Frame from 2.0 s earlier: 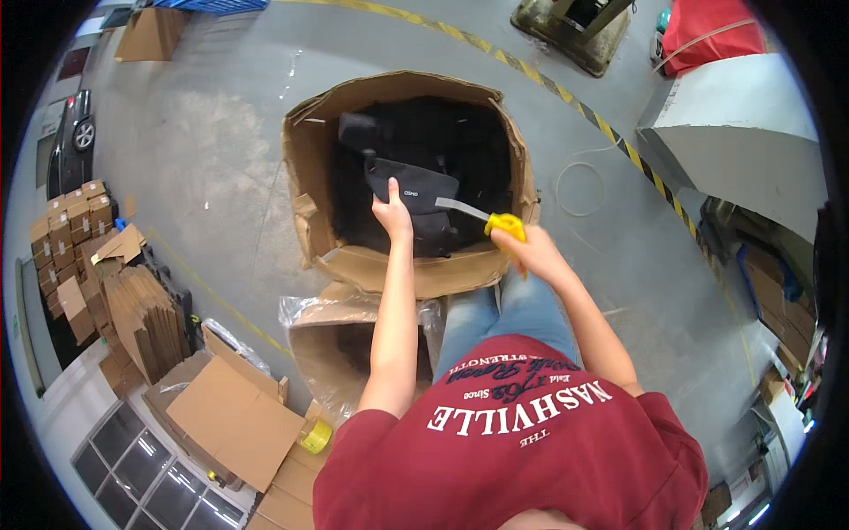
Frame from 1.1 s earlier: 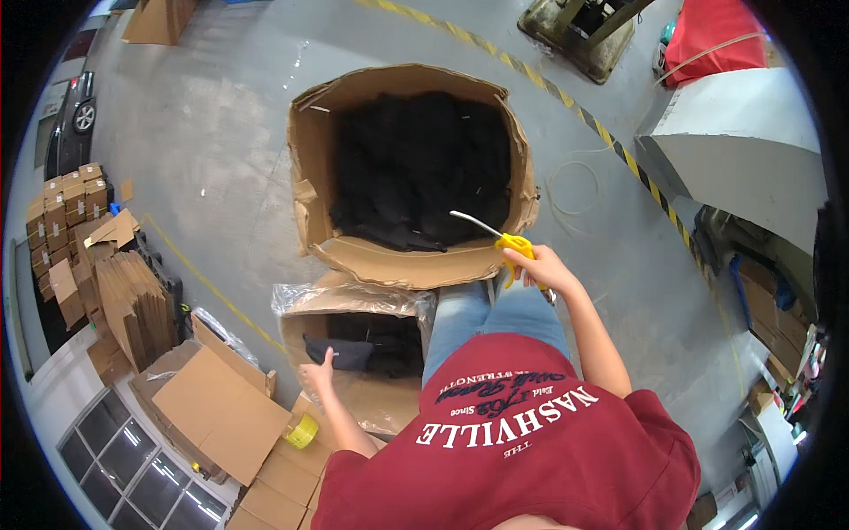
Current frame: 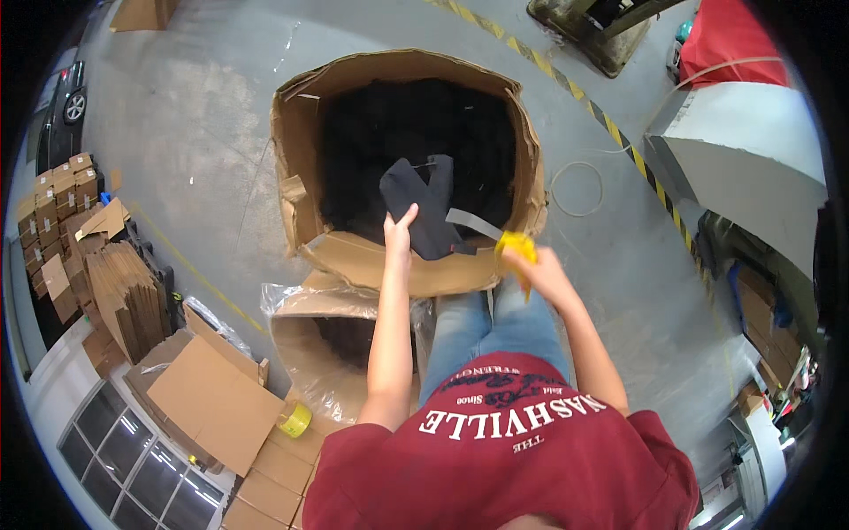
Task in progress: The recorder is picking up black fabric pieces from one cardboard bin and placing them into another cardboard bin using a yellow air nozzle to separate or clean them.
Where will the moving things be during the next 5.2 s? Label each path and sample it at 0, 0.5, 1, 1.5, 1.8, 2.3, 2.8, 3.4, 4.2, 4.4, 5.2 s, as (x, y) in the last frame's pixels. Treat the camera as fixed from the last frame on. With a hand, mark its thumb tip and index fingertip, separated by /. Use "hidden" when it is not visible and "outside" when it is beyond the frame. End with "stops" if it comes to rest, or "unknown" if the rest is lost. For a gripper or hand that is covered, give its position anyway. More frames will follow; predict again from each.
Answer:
yellow air blow gun: (516, 246) (504, 265) (490, 252) (535, 261) (548, 268) (537, 253) (504, 273) (550, 261) (480, 220) (473, 233) (461, 255)
black fabric piece: (422, 205) (388, 224) (368, 283) hidden hidden hidden hidden hidden hidden hidden hidden
black fabric piece: hidden hidden hidden hidden hidden (428, 212) (331, 353) hidden hidden hidden hidden
black fabric piece: hidden hidden hidden hidden hidden hidden hidden (470, 160) (403, 213) (407, 220) (389, 223)
left hand: (416, 204)/(406, 197) (378, 227)/(362, 219) (361, 300)/(370, 289) (392, 262)/(379, 250) (432, 230)/(429, 210) (432, 213)/(421, 205) (323, 349)/(324, 349) (486, 163)/(460, 167) (379, 205)/(379, 214) (379, 213)/(394, 217) (387, 215)/(381, 230)
right hand: (507, 254)/(517, 272) (495, 274)/(505, 288) (478, 274)/(500, 280) (522, 267)/(525, 269) (538, 270)/(534, 268) (527, 254)/(531, 272) (497, 276)/(502, 276) (540, 266)/(541, 258) (468, 223)/(483, 232) (460, 246)/(476, 253) (452, 261)/(467, 267)

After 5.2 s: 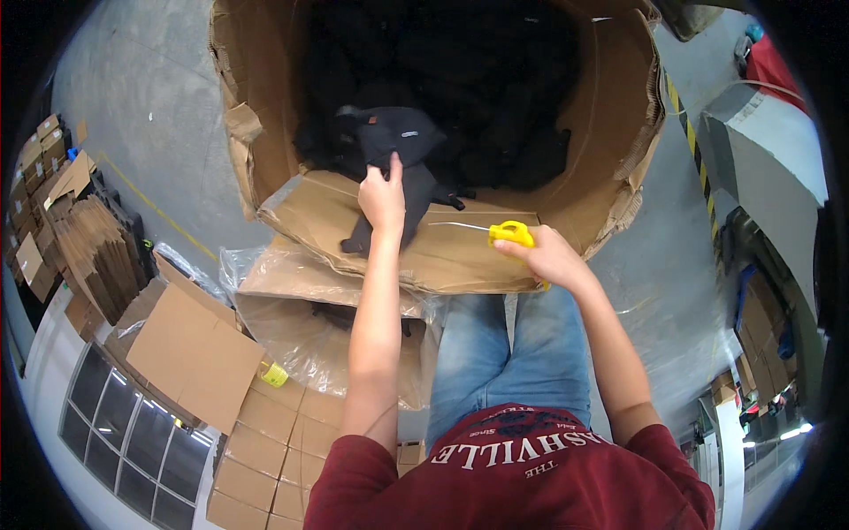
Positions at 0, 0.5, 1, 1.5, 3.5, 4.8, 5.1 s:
yellow air blow gun: (511, 235) (524, 211) (555, 185) (552, 191) (542, 228) (570, 202) (533, 212)
black fabric piece: (398, 166) (368, 186) (313, 333) hidden hidden hidden hidden
black fabric piece: hidden hidden hidden hidden hidden (424, 50) (395, 114)
left hand: (396, 155)/(384, 175) (380, 193)/(392, 181) (280, 323)/(259, 328) (422, 66)/(421, 84) (331, 239)/(351, 232) (444, 53)/(413, 44) (359, 114)/(368, 102)
right hand: (499, 245)/(515, 250) (512, 214)/(519, 224) (549, 186)/(535, 203) (544, 198)/(530, 216) (532, 235)/(522, 240) (566, 206)/(552, 212) (527, 222)/(520, 225)

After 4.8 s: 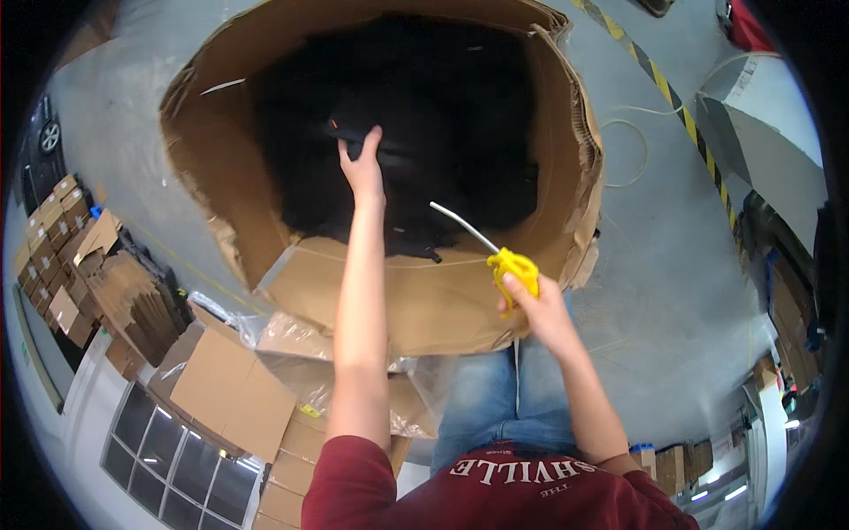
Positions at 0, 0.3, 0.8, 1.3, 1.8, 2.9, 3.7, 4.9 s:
yellow air blow gun: (513, 269) (475, 284) (461, 306) (482, 280) (521, 260) (465, 272) (472, 275) (457, 273)
black fabric piece: (361, 127) (341, 203) (341, 288) (330, 375) hidden hidden hidden hidden
black fabric piece: hidden hidden hidden hidden hidden (356, 258) (313, 416) hidden
left hand: (377, 128)/(353, 120) (306, 216)/(318, 194) (342, 251)/(350, 270) (303, 340)/(320, 328) (365, 286)/(358, 280) (326, 246)/(332, 228) (314, 423)/(294, 412) (319, 201)/(325, 201)
right hand: (504, 278)/(498, 279) (463, 299)/(470, 293) (464, 300)/(469, 303) (474, 296)/(484, 293) (512, 268)/(507, 272) (454, 287)/(461, 280) (467, 285)/(483, 299) (455, 264)/(467, 269)

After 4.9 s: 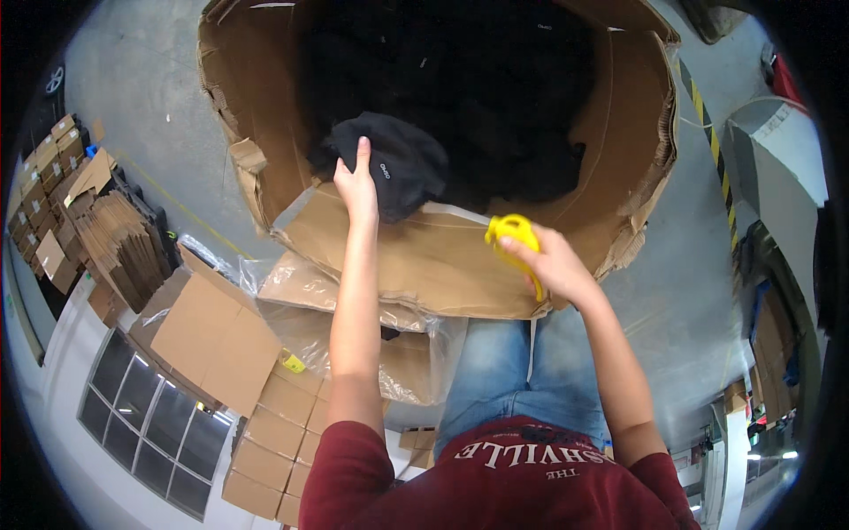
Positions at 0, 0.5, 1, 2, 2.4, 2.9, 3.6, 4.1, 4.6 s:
yellow air blow gun: (512, 235) (526, 227) (534, 228) (537, 239) (510, 242) (515, 232) (521, 213) (566, 214) (546, 229)
black fabric piece: (395, 163) (407, 211) (368, 276) hidden hidden hidden hidden hidden hidden
black fabric piece: hidden hidden hidden (435, 189) (401, 206) (398, 223) (330, 380) hidden hidden
left hand: (366, 138)/(369, 141) (380, 163)/(408, 159) (344, 242)/(346, 239) (412, 184)/(395, 184) (382, 221)/(388, 210) (378, 222)/(375, 217) (327, 398)/(313, 397) (442, 180)/(454, 153) (412, 156)/(398, 145)
right hand: (516, 225)/(519, 233) (509, 248)/(509, 253) (531, 234)/(533, 246) (529, 236)/(531, 253) (511, 231)/(513, 245) (499, 246)/(505, 253) (524, 219)/(527, 237) (565, 219)/(549, 235) (534, 239)/(532, 247)

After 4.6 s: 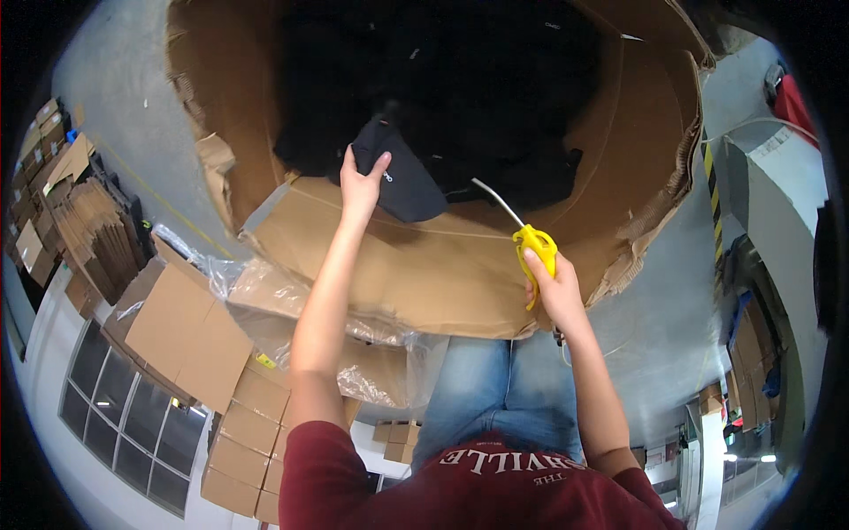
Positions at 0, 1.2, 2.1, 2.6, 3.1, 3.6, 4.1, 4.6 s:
yellow air blow gun: (535, 246) (513, 286) (561, 229) (579, 219) (557, 249) (558, 262) (542, 259) (618, 232)
black fabric piece: (398, 172) (358, 292) hidden hidden hidden hidden hidden hidden
black fabric piece: hidden hidden hidden (455, 132) (392, 176) (380, 243) (357, 374) hidden
left hand: (390, 157)/(376, 144) (352, 254)/(380, 246) (473, 170)/(430, 153) (476, 136)/(462, 140) (383, 184)/(381, 200) (338, 219)/(352, 215) (339, 346)/(348, 333) (421, 211)/(410, 222)
right hand: (521, 257)/(517, 263) (513, 280)/(511, 287) (563, 231)/(532, 245) (582, 218)/(560, 222) (551, 260)/(545, 253) (555, 265)/(546, 270) (536, 266)/(536, 262) (616, 232)/(595, 233)

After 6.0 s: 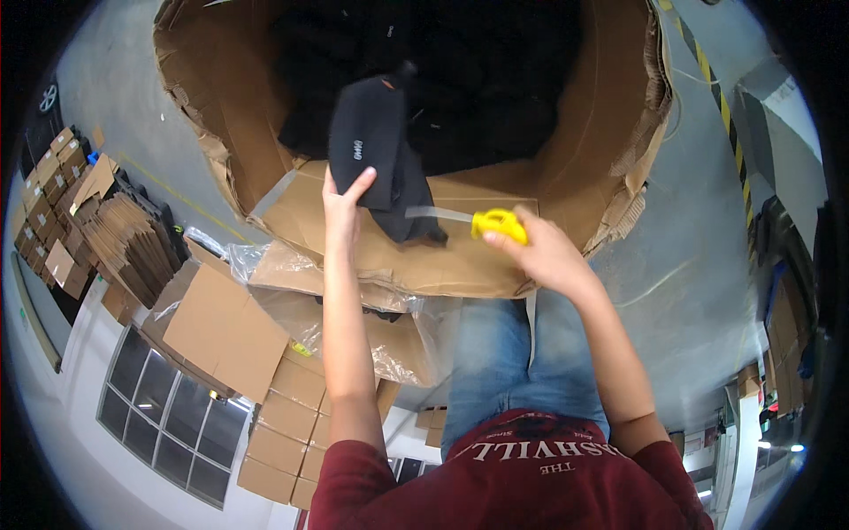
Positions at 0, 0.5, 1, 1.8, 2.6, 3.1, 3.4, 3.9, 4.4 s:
yellow air blow gun: (497, 225) (503, 177) (529, 185) (510, 209) (466, 258) (500, 229) (496, 235) (520, 222) (553, 225)
black fabric piece: (378, 152) (335, 200) (332, 359) hidden hidden hidden hidden hidden hidden
black fabric piece: hidden hidden hidden (363, 140) (359, 147) (375, 161) (360, 179) (305, 348) hidden
left hand: (371, 166)/(355, 146) (345, 186)/(355, 191) (304, 371)/(290, 373) (363, 142)/(331, 132) (307, 155)/(316, 150) (355, 160)/(379, 151) (368, 187)/(382, 179) (290, 352)/(268, 341) (382, 69)/(393, 92)
right hand: (494, 231)/(513, 220) (484, 196)/(488, 200) (519, 183)/(511, 205) (515, 197)/(502, 225) (465, 246)/(472, 259) (477, 244)/(484, 263) (488, 242)/(496, 260) (513, 223)/(519, 241) (542, 228)/(537, 236)

